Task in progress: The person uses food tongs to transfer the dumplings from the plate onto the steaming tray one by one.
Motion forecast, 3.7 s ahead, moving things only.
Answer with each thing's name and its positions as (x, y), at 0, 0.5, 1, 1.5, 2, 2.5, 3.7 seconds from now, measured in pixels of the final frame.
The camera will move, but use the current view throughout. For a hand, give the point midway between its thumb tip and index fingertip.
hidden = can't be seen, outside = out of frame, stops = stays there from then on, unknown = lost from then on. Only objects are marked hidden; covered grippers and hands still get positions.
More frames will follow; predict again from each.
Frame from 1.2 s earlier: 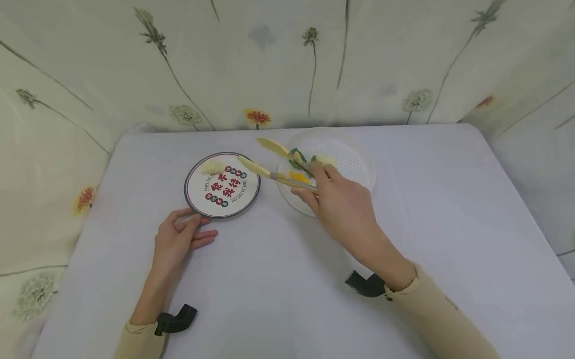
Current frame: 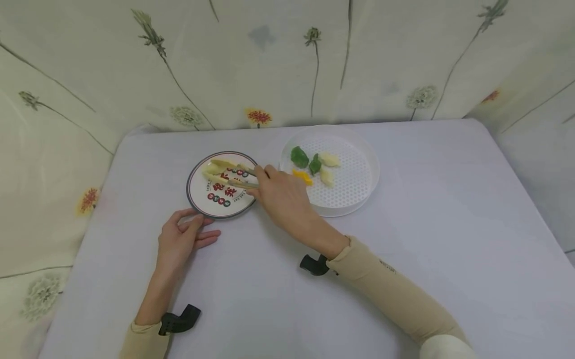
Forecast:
yellow-tipped metal food tongs: (247, 179) (249, 180) (276, 170) (356, 164) (367, 169) (375, 168) (282, 215)
pale white dumpling: (214, 170) (213, 172) (235, 157) (315, 143) (334, 151) stops
right hand: (265, 182) (267, 184) (300, 180) (375, 178) (388, 183) (394, 182) (307, 224)

